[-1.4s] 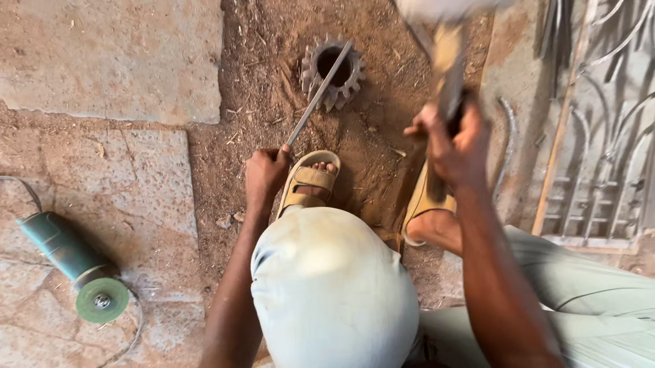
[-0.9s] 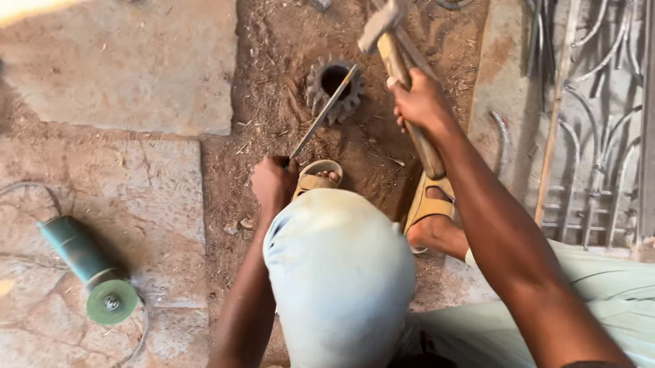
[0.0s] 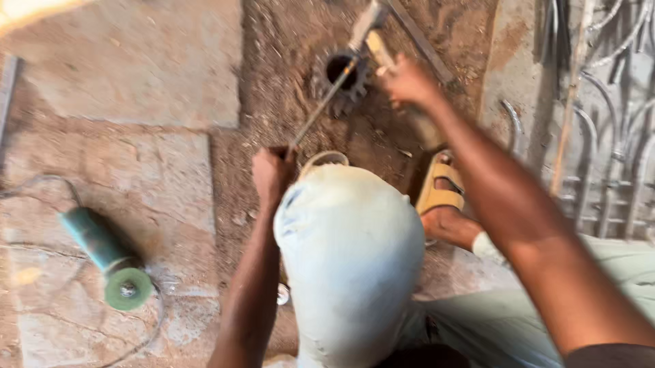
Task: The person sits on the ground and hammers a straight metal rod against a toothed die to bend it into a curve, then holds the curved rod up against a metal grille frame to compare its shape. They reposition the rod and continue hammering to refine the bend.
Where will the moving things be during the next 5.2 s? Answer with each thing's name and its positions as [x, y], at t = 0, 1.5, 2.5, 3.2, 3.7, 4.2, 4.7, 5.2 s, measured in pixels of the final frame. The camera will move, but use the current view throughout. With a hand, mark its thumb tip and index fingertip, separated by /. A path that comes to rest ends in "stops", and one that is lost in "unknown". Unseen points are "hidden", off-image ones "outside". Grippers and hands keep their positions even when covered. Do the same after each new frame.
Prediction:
wooden-handled hammer: [389, 65] [398, 127] [382, 58] [381, 79] [402, 52] [429, 35] [416, 63] [396, 74]
straight metal rod: [319, 110] [268, 12] [270, 79] [270, 83] stops
left hand: [295, 146]/[290, 149] [279, 26]/[288, 33] [276, 63]/[278, 66] [282, 67]/[284, 70] [278, 65]/[281, 67] [287, 71]/[287, 69] [289, 71]/[288, 71] [282, 71]/[282, 74]
right hand: [385, 75]/[393, 66] [385, 124]/[398, 126] [378, 68]/[389, 65] [375, 81]/[386, 75] [388, 62]/[400, 56] [418, 38]/[417, 40] [413, 60]/[413, 63] [397, 60]/[384, 79]

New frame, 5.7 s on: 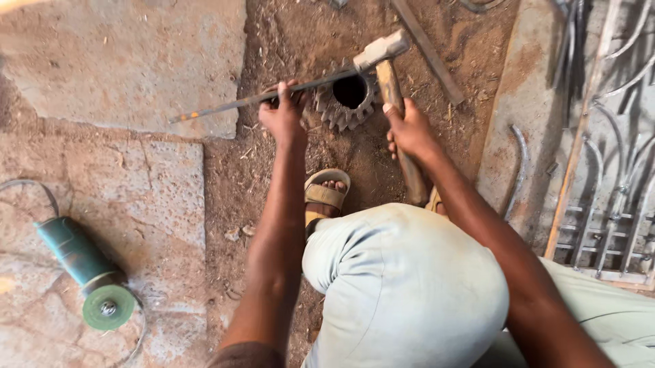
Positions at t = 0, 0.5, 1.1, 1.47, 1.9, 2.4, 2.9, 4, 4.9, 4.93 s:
wooden-handled hammer: [394, 100] [420, 87] [447, 88] [442, 91] [379, 119] [481, 77] [427, 109] [425, 107] [406, 121] [409, 120]
straight metal rod: [266, 96] [271, 108] [279, 124] [276, 114] [272, 120] [288, 112] [289, 112] [287, 119] stops
left hand: [284, 81]/[283, 82] [294, 96]/[293, 97] [300, 109]/[297, 113] [299, 100]/[295, 106] [306, 102]/[302, 108] [305, 103]/[302, 107] [305, 100]/[301, 102] [306, 111]/[297, 110] stops
right hand: [388, 100]/[393, 100] [409, 97]/[411, 99] [428, 111]/[440, 93] [425, 119]/[433, 102] [371, 137]/[383, 134] [464, 95]/[469, 88] [421, 115]/[420, 115] [418, 113]/[418, 117] [397, 135]/[404, 133] [401, 133]/[406, 133]

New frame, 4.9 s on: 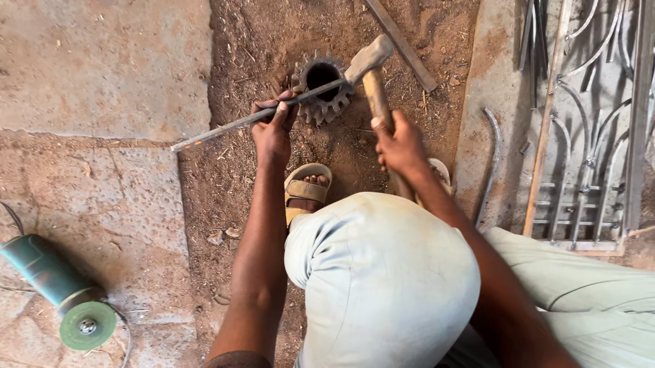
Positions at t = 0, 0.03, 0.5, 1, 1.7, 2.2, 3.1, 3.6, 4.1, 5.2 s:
wooden-handled hammer: [381, 110] [384, 109] [380, 100] [388, 100] [376, 108] [379, 110] [368, 170] [369, 150] stops
straight metal rod: [260, 116] [261, 114] [261, 109] [262, 111] [260, 109] [265, 106] [206, 123] [246, 129] [233, 206] [252, 255]
curved metal rod: [495, 166] [495, 166] [495, 166] [495, 166] [495, 166] [495, 166] [495, 166] [498, 166] [497, 150] [224, 171]
left hand: [282, 105]/[273, 105] [282, 105]/[273, 105] [280, 99]/[274, 103] [277, 97]/[272, 108] [278, 96]/[276, 101] [276, 97]/[275, 98] [219, 114]/[222, 112] [248, 142]/[242, 142] [240, 213]/[237, 215] [253, 262]/[247, 257]
right hand: [373, 124]/[380, 122] [376, 122]/[382, 122] [371, 109]/[376, 110] [383, 109]/[383, 115] [378, 102]/[374, 108] [377, 102]/[368, 112] [355, 146]/[357, 144] [475, 152]/[481, 148] [508, 152]/[505, 155] [242, 153]/[230, 150]

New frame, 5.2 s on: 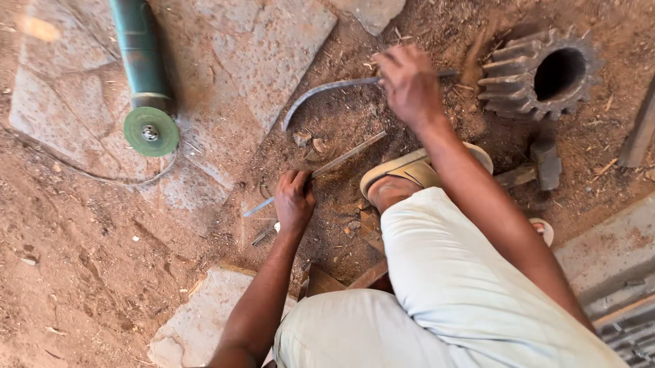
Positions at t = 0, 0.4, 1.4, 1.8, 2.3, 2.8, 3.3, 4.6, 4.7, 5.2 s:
straight metal rod: [314, 174] [335, 125] [379, 83] [379, 84] [376, 84] [375, 85] [372, 84] stops
curved metal rod: [358, 82] [314, 111] stops
left hand: [311, 180]/[309, 172] [329, 130]/[330, 123] [353, 83]/[354, 80] [353, 87]/[352, 82] [332, 87]/[330, 85] [336, 89]/[334, 86] [337, 92]/[340, 79] [342, 89]/[344, 76] [341, 91]/[343, 78] [335, 93]/[339, 77]
right hand: [384, 76]/[377, 64] [403, 116]/[407, 89] [452, 82]/[458, 66] [466, 74]/[457, 73] [435, 70]/[430, 75] [437, 73]/[429, 75] stops

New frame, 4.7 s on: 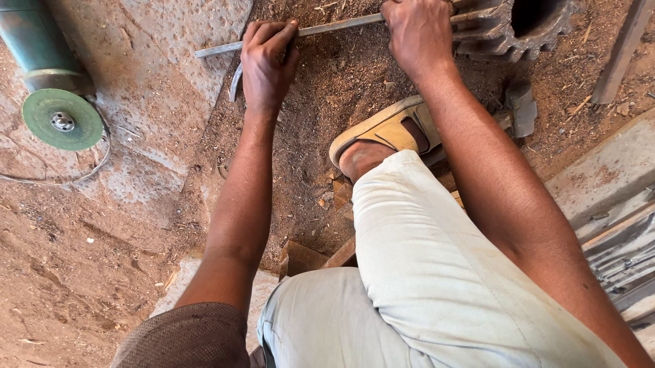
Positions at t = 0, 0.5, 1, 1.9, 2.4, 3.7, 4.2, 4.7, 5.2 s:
wooden-handled hammer: [497, 123] [497, 123] [497, 123] [497, 123] [497, 123] [497, 123] [461, 130] [495, 158] [536, 72]
straight metal rod: [325, 28] [325, 28] [325, 29] [318, 31] [318, 31] [464, 28] [488, 5] outside [499, 0]
left hand: [293, 40]/[293, 23] [287, 43]/[288, 23] [287, 36]/[289, 23] [321, 148]/[319, 128] [320, 147]/[319, 128] [451, 35]/[427, 45] [458, 14]/[429, 29] [457, 6]/[426, 9] [465, 14]/[435, 18]
right hand: [403, 13]/[391, 13] [404, 11]/[391, 14] [402, 14]/[390, 9] [304, 43]/[301, 28] [307, 40]/[305, 29] [491, 90]/[487, 84] [448, 127]/[442, 139] [497, 121]/[483, 126] [525, 64]/[532, 66]

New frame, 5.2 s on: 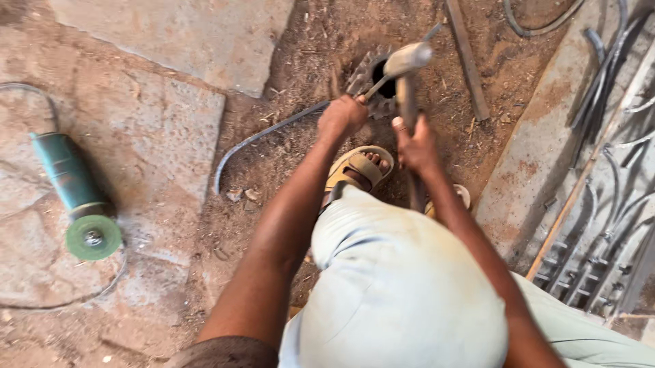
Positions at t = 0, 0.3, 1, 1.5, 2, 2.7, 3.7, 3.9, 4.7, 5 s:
wooden-handled hammer: [408, 112] [457, 92] [445, 86] [398, 113] [615, 103] [533, 113] [584, 60] [405, 110] [398, 109] [544, 88]
straight metal rod: [381, 83] [389, 74] [389, 72] [381, 84] [382, 82] [378, 86] [373, 89] [369, 88] [367, 93] [366, 93]
left hand: [362, 96]/[348, 105] [367, 93]/[350, 102] [367, 90]/[355, 100] [369, 99]/[356, 106] [360, 103]/[347, 111] [357, 107]/[345, 116] [350, 109]/[338, 117] [352, 107]/[342, 116] [348, 110]/[339, 119] [342, 117]/[331, 126]
right hand: [404, 110]/[414, 111] [458, 104]/[455, 108] [451, 92]/[444, 102] [413, 107]/[413, 122] [613, 78]/[578, 62] [525, 88]/[514, 84] [581, 36]/[584, 26] [405, 109]/[409, 121] [392, 109]/[397, 125] [513, 69]/[501, 78]

